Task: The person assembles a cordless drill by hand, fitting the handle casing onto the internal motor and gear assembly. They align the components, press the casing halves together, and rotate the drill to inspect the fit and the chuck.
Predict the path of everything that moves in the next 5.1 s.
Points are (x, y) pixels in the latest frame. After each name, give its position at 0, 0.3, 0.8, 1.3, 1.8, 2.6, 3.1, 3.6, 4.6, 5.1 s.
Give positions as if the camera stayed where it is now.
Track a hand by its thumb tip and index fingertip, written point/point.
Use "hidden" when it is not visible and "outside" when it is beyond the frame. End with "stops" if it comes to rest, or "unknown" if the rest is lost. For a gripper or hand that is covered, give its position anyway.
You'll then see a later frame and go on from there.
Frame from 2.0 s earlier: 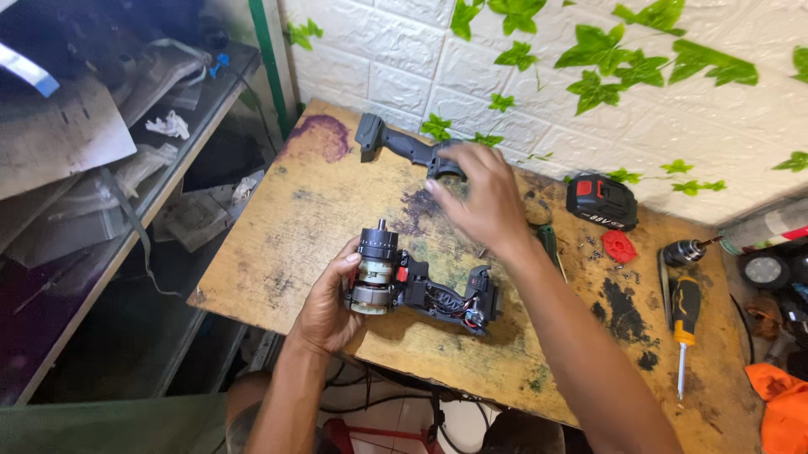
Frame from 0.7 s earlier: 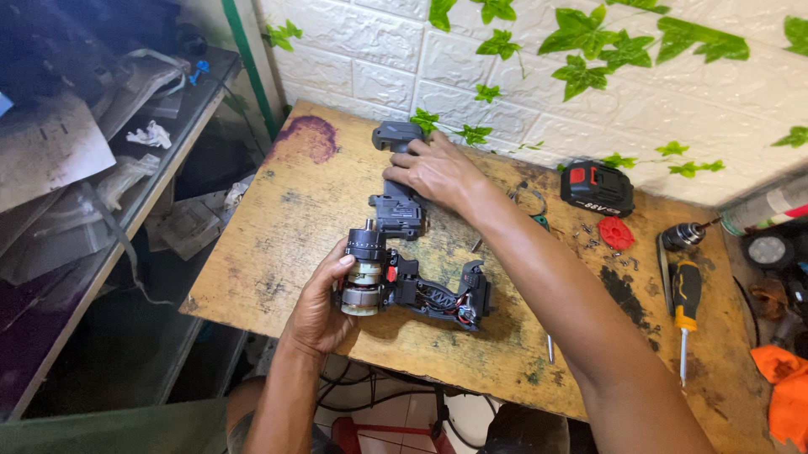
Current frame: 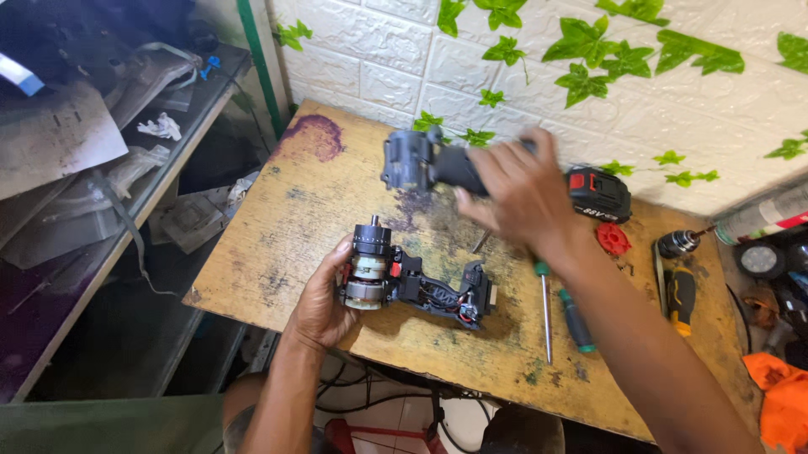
grey drill casing half: (457, 166) (434, 271) (418, 290) (419, 290) (417, 289) (427, 293) stops
left hand: (351, 250)/(371, 233) (343, 241)/(369, 236) (342, 240)/(372, 237) (348, 245)/(373, 233) (360, 265)/(368, 230) stops
right hand: (454, 189)/(468, 153) (443, 294)/(460, 255) (422, 311)/(437, 275) (422, 312)/(436, 274) (418, 311)/(435, 272) (508, 303)/(502, 272) (513, 280)/(495, 256) (512, 271)/(483, 256) (467, 345)/(495, 259) (468, 340)/(493, 258)

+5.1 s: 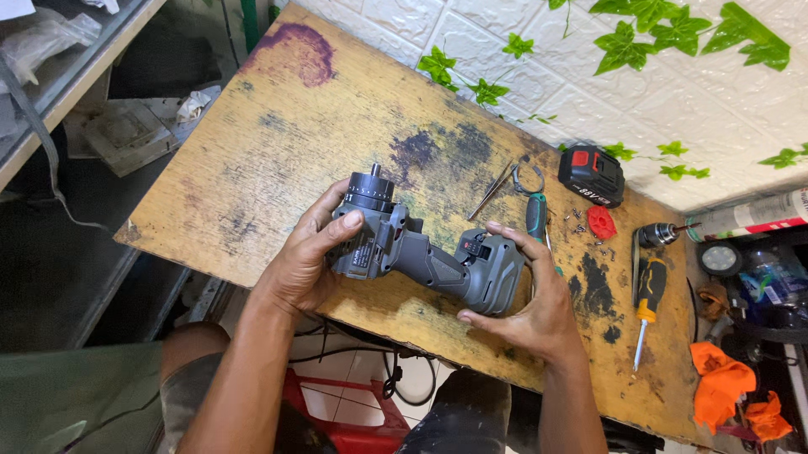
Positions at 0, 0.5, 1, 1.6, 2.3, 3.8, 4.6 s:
grey drill casing half: (423, 259) (423, 258) (421, 265) (417, 267) (418, 264) (417, 272) (403, 270)
drill body with motor and gear assembly: (409, 251) (409, 251) (407, 257) (403, 258) (405, 256) (401, 263) (390, 262)
left hand: (356, 218)/(368, 181) (358, 220)/(369, 181) (360, 229)/(372, 185) (360, 231)/(371, 185) (362, 239)/(371, 188) (381, 256)/(371, 196) (361, 215)/(375, 206)
right hand: (461, 314)/(504, 230) (464, 315)/(504, 233) (509, 234)/(476, 214) (483, 237)/(460, 234) (481, 231)/(460, 232) (487, 235)/(475, 238) (378, 298)/(390, 220)

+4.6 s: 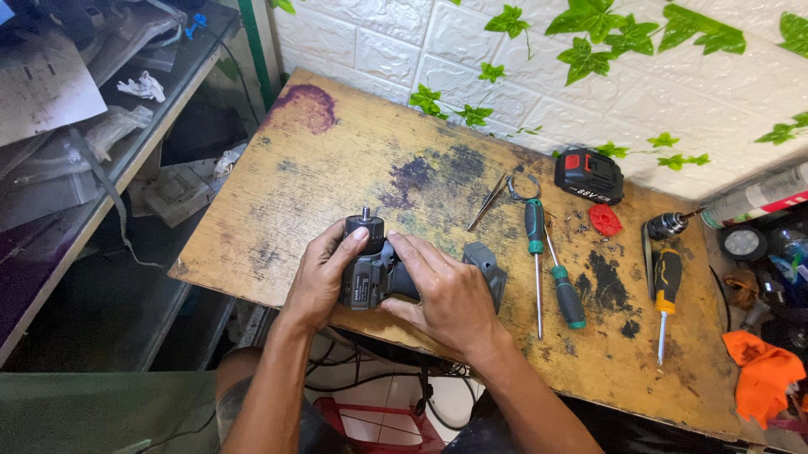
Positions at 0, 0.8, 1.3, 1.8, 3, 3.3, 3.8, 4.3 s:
grey drill casing half: (404, 279) (408, 276) (407, 276) (409, 280) (406, 259) (404, 251) stops
drill body with motor and gear assembly: (393, 272) (394, 271) (393, 270) (395, 274) (392, 256) stops
left hand: (363, 234)/(377, 226) (382, 257)/(375, 227) (385, 261)/(377, 227) (388, 288)/(374, 238) (372, 244)/(335, 200) (361, 235)/(359, 203) (373, 295)/(371, 209) (372, 292)/(372, 208)
right hand: (384, 304)/(385, 234) (388, 303)/(388, 225) (384, 306)/(390, 228) (402, 258)/(401, 255) (393, 214)/(402, 243) (394, 207)/(399, 233) stops

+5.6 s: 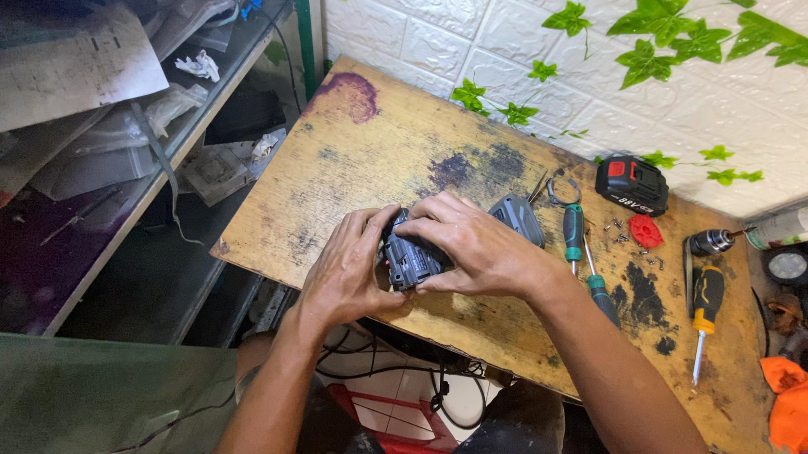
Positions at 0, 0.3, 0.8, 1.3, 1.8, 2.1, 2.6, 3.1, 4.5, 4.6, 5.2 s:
grey drill casing half: (442, 247) (442, 246) (448, 246) (455, 244) (457, 245) (457, 248) (458, 253) (464, 259) (461, 262) (461, 264) (473, 275)
drill body with motor and gear assembly: (427, 255) (427, 254) (435, 252) (438, 247) (440, 249) (442, 250) (442, 251) (448, 251) (446, 253) (446, 255) (458, 267)
left hand: (403, 298)/(400, 201) (404, 299)/(400, 202) (403, 302)/(401, 203) (416, 296)/(413, 222) (416, 299)/(415, 224) (411, 298)/(415, 226) (419, 305)/(421, 229) (436, 246)/(423, 195) (445, 245)/(430, 207) (445, 248)/(430, 210) (458, 285)/(435, 228)
right hand: (416, 294)/(400, 233) (416, 293)/(399, 235) (427, 301)/(413, 224) (450, 270)/(441, 230) (447, 277)/(444, 235) (449, 277)/(445, 233) (458, 280)/(453, 233) (461, 282)/(462, 236) (459, 280)/(461, 238) (461, 281)/(462, 241) (489, 274)/(478, 262)

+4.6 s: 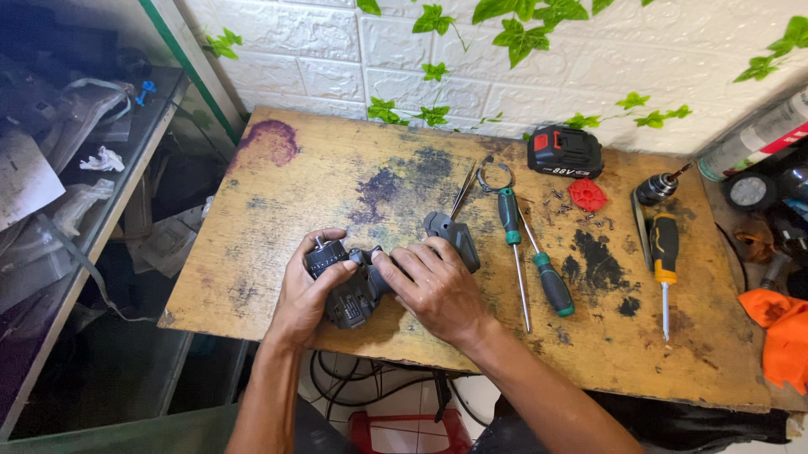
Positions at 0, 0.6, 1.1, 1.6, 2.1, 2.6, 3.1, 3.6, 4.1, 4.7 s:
grey drill casing half: (384, 276) (390, 285) (384, 271) (375, 255) (374, 255) (368, 256) (366, 253) (395, 256) stops
drill body with motor and gear assembly: (366, 271) (373, 282) (367, 267) (360, 260) (357, 262) (352, 268) (352, 264) (387, 266) (393, 263) (395, 262)
left hand: (357, 267)/(343, 232) (375, 299)/(344, 250) (354, 264)/(331, 234) (354, 299)/(309, 222) (352, 312)/(309, 235) (344, 307)/(298, 223) (346, 313)/(313, 239) (389, 296)/(378, 225) (407, 281)/(400, 246) (408, 276)/(402, 242)
right hand: (396, 291)/(375, 255) (406, 280)/(392, 272) (397, 274)/(385, 259) (380, 279)/(370, 241) (375, 293)/(364, 236) (330, 321)/(320, 245) (363, 311)/(332, 232) (440, 289)/(455, 191) (437, 269)/(445, 225) (439, 268)/(447, 232)

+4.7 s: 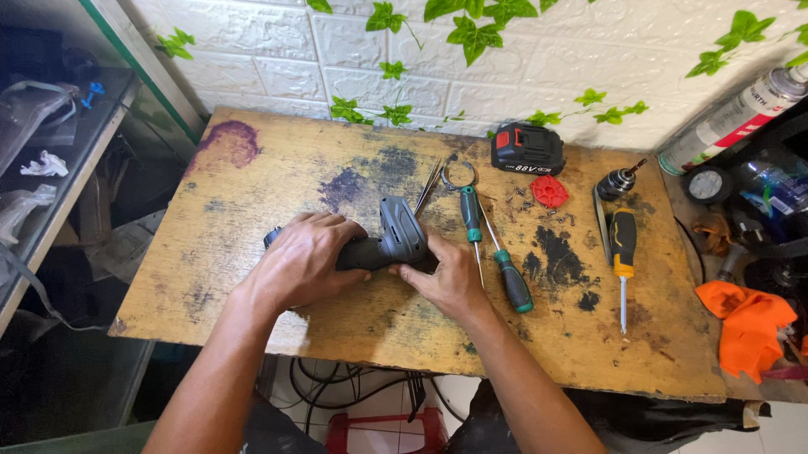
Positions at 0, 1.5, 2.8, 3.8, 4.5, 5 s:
grey drill casing half: (357, 252) (255, 207) (217, 244) (202, 235) stops
drill body with motor and gear assembly: (353, 262) (340, 263) (315, 260) stops
left hand: (365, 276)/(359, 242) (272, 229)/(255, 195) (248, 251)/(228, 215) (302, 239)/(302, 234) (302, 239)/(307, 237) (310, 246)/(308, 238)
right hand: (399, 268)/(407, 231) (391, 264)/(396, 217) (329, 279)/(302, 256) (331, 273)/(313, 255) stops

